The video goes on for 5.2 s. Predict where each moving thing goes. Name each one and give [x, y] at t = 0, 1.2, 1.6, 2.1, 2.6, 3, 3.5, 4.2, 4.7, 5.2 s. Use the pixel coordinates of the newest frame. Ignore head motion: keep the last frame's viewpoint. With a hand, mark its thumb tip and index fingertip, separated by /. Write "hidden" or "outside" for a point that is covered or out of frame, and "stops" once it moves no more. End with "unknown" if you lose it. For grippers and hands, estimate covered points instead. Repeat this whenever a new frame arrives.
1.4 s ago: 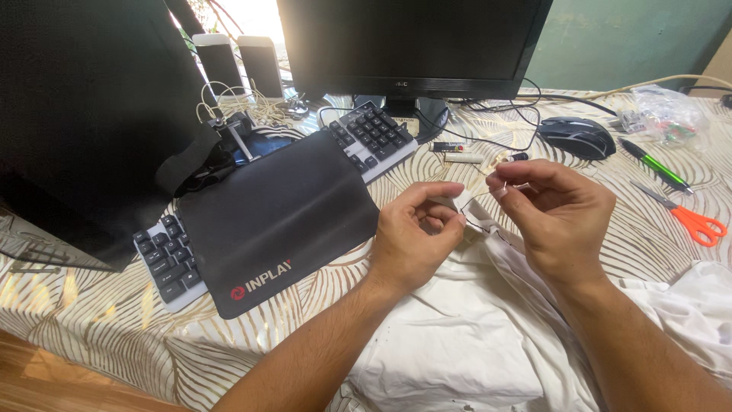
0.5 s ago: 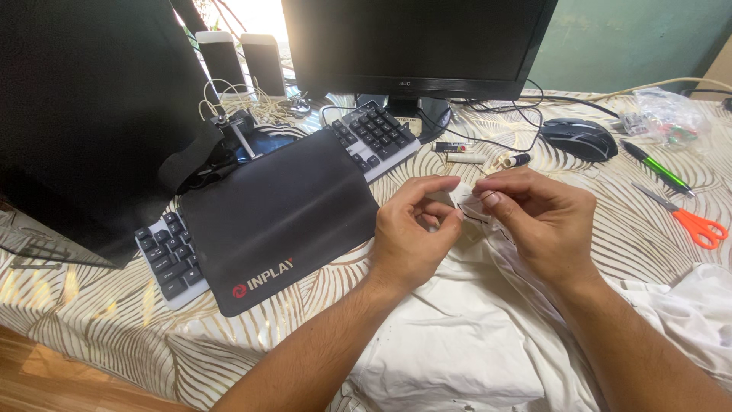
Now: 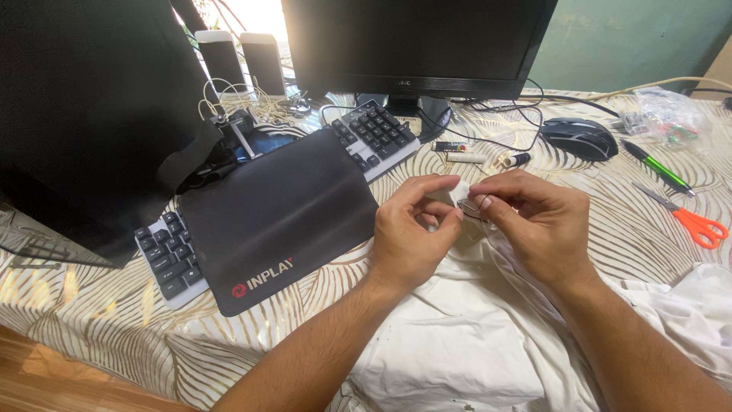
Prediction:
sewing needle with thread: [469, 200] [460, 199] [460, 201] [470, 199] [466, 206] [462, 205] [463, 207] [462, 205] [509, 178] [545, 166]
left hand: [457, 214]/[457, 182] [453, 216]/[459, 180] [430, 204]/[453, 180] [456, 205]/[452, 203] [455, 203]/[457, 205] [454, 205]/[459, 209] [458, 212]/[459, 214] [457, 209]/[462, 212] [454, 211]/[456, 214] [431, 220]/[450, 204]
right hand: [482, 202]/[476, 190] [467, 208]/[465, 189] [468, 206]/[471, 163] [484, 201]/[478, 171] [479, 211]/[472, 201] [467, 213]/[469, 200] [469, 210]/[472, 205] [465, 210]/[468, 202] [520, 181]/[515, 183] [543, 169]/[533, 170]

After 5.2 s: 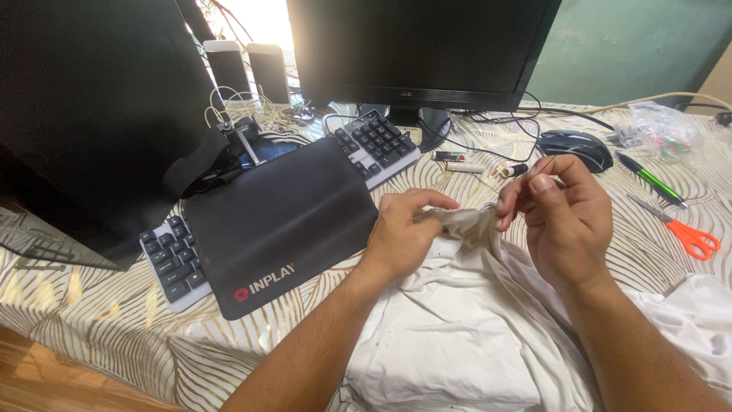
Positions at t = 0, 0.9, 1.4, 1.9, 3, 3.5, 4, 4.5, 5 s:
white cloth garment: [486, 330] [494, 329] [509, 351] [504, 359] [494, 362] stops
sewing needle with thread: [542, 174] [505, 206] hidden hidden hidden [481, 270] [479, 271] [478, 269] [468, 261]
left hand: [432, 226]/[450, 209] [413, 255]/[404, 225] [472, 252]/[466, 252] [458, 253]/[462, 257] [460, 266]/[461, 259] stops
right hand: [540, 177]/[530, 178] [512, 213]/[504, 218] [513, 243]/[505, 221] [508, 251]/[500, 243] [492, 281]/[491, 283] [495, 280]/[502, 291] [487, 278]/[494, 288] [487, 276]/[491, 287] [477, 268]/[477, 271]

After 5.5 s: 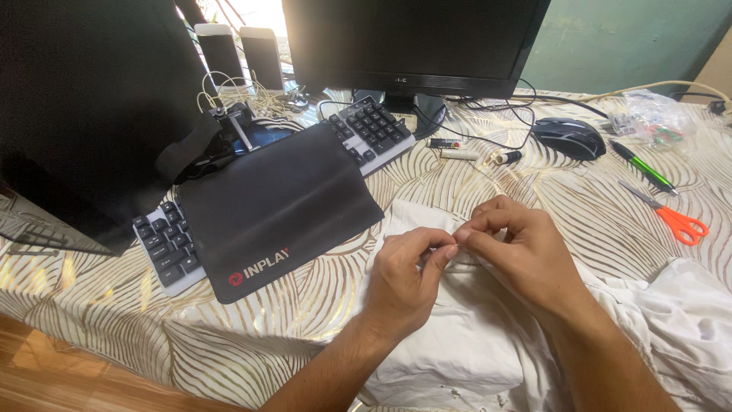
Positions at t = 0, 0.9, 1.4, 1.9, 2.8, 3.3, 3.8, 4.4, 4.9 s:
white cloth garment: [483, 338] [483, 332] [483, 322] stops
sewing needle with thread: [455, 237] [470, 191] [465, 217] [466, 220] [464, 221] [463, 221] [463, 216] [461, 216] [475, 205]
left hand: [451, 248]/[450, 244] [453, 241]/[450, 245] [452, 225]/[449, 224] [448, 223]/[448, 228] [448, 225]/[450, 230] [447, 225]/[451, 228] [449, 220]/[456, 225] [452, 221]/[452, 221] [460, 228]/[460, 226]
right hand: [467, 237]/[461, 238] [479, 185]/[469, 192] [478, 221]/[466, 211] [483, 225]/[473, 217] [479, 223]/[469, 217] [483, 224]/[470, 218] [470, 223]/[454, 203] [460, 223]/[445, 205] [485, 199]/[480, 200]

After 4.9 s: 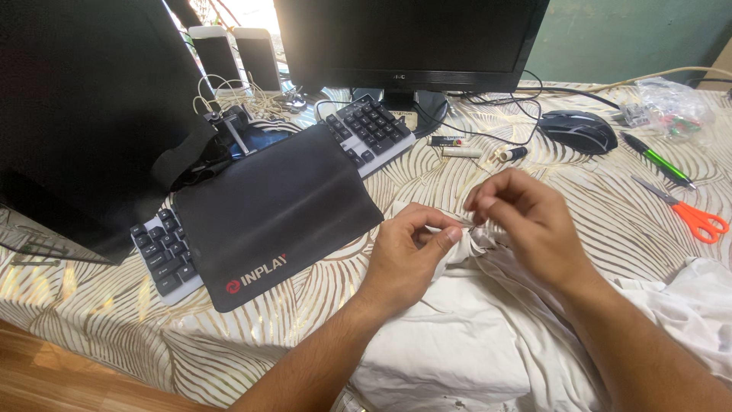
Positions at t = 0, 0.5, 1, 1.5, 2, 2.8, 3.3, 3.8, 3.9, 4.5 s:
white cloth garment: [486, 332] [488, 333] [489, 333] [489, 332] [492, 309] [504, 312] [505, 323] [529, 322] [535, 321] [520, 311]
sewing needle with thread: [475, 208] [493, 192] [449, 211] [469, 202] [486, 172] hidden hidden hidden hidden hidden
left hand: [459, 233]/[459, 230] [459, 235]/[463, 227] [466, 245]/[465, 240] [462, 241]/[462, 238] [461, 192]/[464, 195] [450, 239]/[464, 206] [412, 232]/[400, 231] [502, 220]/[481, 224] [508, 218]/[497, 218] [503, 205]/[503, 202]
right hand: [485, 202]/[480, 203] [504, 188]/[497, 184] [457, 210]/[449, 210] [478, 197]/[469, 198] [497, 170]/[486, 164] [526, 210]/[508, 207] [522, 242]/[510, 232] [656, 188]/[651, 175] [683, 197]/[688, 184] [708, 232]/[709, 216]

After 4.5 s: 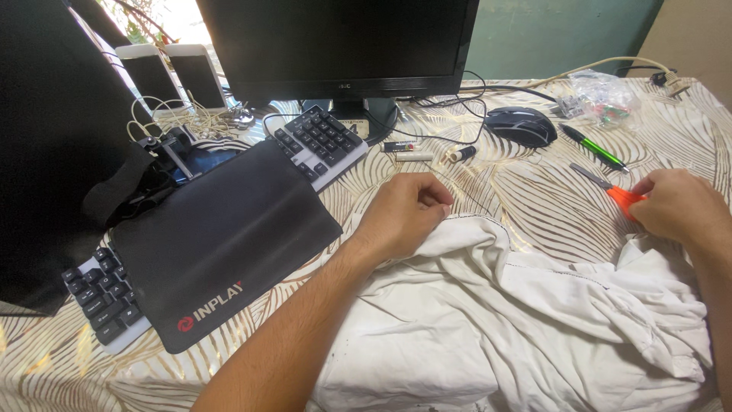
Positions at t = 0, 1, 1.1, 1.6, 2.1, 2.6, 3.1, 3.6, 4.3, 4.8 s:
white cloth garment: [480, 323] [480, 323] [480, 323] [480, 323] [480, 323] [480, 323] [480, 323] [480, 323] [436, 340] [446, 323]
orange-handled scissors: [618, 195] [565, 182] [560, 170] [467, 186] [446, 225] [412, 254] [379, 253] [381, 245] [357, 252] [329, 241]
left hand: [445, 208]/[446, 205] [415, 184]/[416, 173] [412, 184]/[413, 175] [396, 187]/[402, 177] [403, 189]/[400, 197] [394, 176]/[398, 183] [397, 185]/[399, 189] [411, 209]/[414, 205] [409, 210]/[411, 206] [412, 209]/[418, 205]
right hand: [639, 212]/[639, 196] [590, 200]/[603, 195] [581, 191]/[598, 175] [499, 221]/[495, 223] [481, 259]/[475, 267] [478, 274]/[448, 294] [455, 261]/[429, 291] [454, 255]/[425, 279] [451, 250]/[436, 280] [480, 233]/[452, 258]

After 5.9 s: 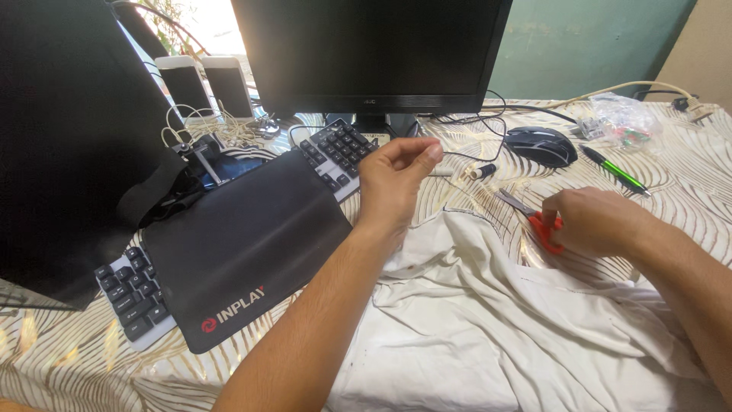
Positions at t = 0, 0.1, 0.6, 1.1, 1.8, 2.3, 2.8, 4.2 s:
orange-handled scissors: [535, 219] [556, 226] [556, 226] [556, 226] [556, 226] [556, 226] [556, 226] hidden
sewing needle with thread: [441, 153] [437, 154] [436, 168] [437, 169] [447, 185] [458, 185] hidden [453, 193]
left hand: [439, 149]/[438, 143] [433, 151]/[432, 145] [432, 156]/[430, 154] [428, 159]/[429, 155] [443, 184]/[438, 180] [421, 178]/[415, 181] [429, 182]/[415, 191] [452, 193]/[448, 190]
right hand: [557, 230]/[545, 225] [531, 209]/[530, 206] [439, 182]/[435, 184] [448, 184]/[447, 185] [451, 193]/[453, 190] [463, 186]/[463, 182] [507, 162]/[510, 160] [455, 203]/[451, 195]

